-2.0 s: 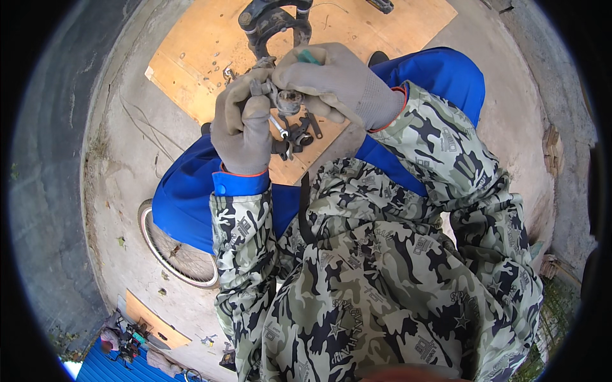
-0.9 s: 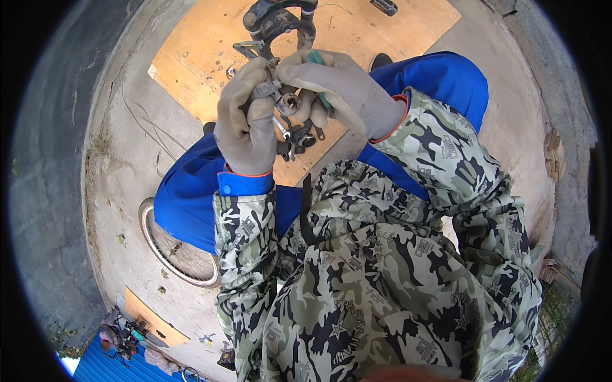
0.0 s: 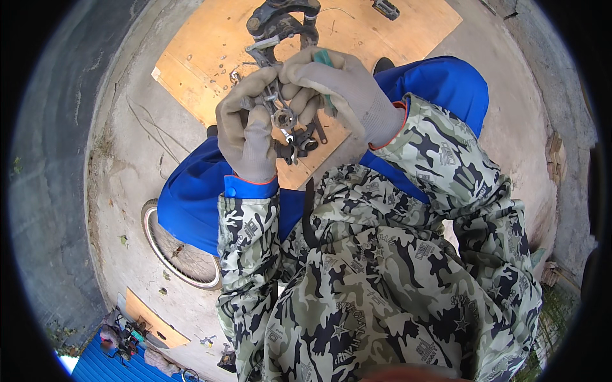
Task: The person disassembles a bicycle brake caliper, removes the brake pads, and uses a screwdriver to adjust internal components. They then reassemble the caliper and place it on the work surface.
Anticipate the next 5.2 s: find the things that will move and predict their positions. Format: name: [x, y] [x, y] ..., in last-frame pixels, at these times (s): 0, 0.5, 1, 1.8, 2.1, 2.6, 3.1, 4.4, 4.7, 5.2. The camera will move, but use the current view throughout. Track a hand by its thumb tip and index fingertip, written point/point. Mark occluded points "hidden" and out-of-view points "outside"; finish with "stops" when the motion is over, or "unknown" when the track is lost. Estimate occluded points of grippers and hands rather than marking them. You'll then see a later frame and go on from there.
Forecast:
metal brake caliper part: [278, 107] [299, 96] [293, 131] [274, 126] stops
green-handled screwdriver: [322, 60] [323, 72] [314, 112] [308, 100] [310, 102] [310, 102] [309, 103] [297, 108] [292, 114] [302, 97]
left hand: [259, 108]/[254, 83] [290, 96]/[283, 83] [285, 126]/[288, 127] [267, 125]/[276, 127] [265, 126]/[272, 127] [268, 124]/[272, 123] [267, 123]/[273, 121] [265, 121]/[275, 119] [267, 116]/[277, 117] [270, 116]/[274, 113]
right hand: [298, 70]/[287, 77] [305, 80]/[302, 87] [305, 123]/[308, 124] [296, 113]/[301, 116] [298, 115]/[303, 115] [303, 119]/[304, 115] [302, 118]/[302, 114] [290, 123]/[289, 115] [286, 129]/[286, 111] [288, 110]/[296, 105]

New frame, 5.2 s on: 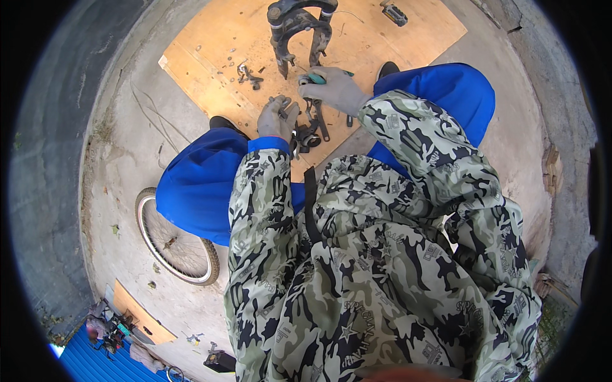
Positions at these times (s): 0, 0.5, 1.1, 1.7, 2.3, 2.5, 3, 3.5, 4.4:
metal brake caliper part: [283, 110] [289, 119] [295, 119] [295, 118] [292, 117] [292, 111] [264, 99] [224, 135] [232, 148]
green-handled screwdriver: [315, 78] [317, 77] [322, 80] [321, 79] [320, 77] [321, 76] [294, 87] [261, 111] [280, 139]
left hand: [278, 99]/[282, 97] [289, 104]/[285, 102] [288, 103]/[295, 108] [293, 108]/[292, 107] [283, 101]/[286, 99] [286, 91]/[289, 89] [268, 99]/[274, 94] [209, 131]/[215, 119] [236, 145]/[239, 142]
right hand: [301, 90]/[307, 87] [302, 90]/[311, 87] [308, 93]/[315, 90] [307, 93]/[315, 90] [307, 89]/[316, 89] [307, 88]/[317, 90] [296, 75]/[289, 87] [264, 120]/[264, 123] [277, 145]/[287, 137]

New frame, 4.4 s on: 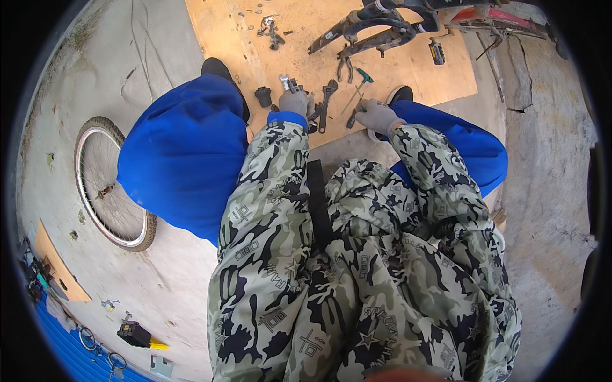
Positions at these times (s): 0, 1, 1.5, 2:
metal brake caliper part: [294, 88] [295, 73] [307, 66] [296, 79]
green-handled screwdriver: [360, 109] [344, 105] [334, 77] [338, 83]
left hand: [303, 87]/[307, 87] [303, 79]/[293, 69] [314, 79]/[302, 63] [302, 85]/[295, 75]
right hand: [357, 114]/[362, 112] [341, 110]/[346, 111] [345, 91]/[336, 86] [348, 93]/[345, 94]

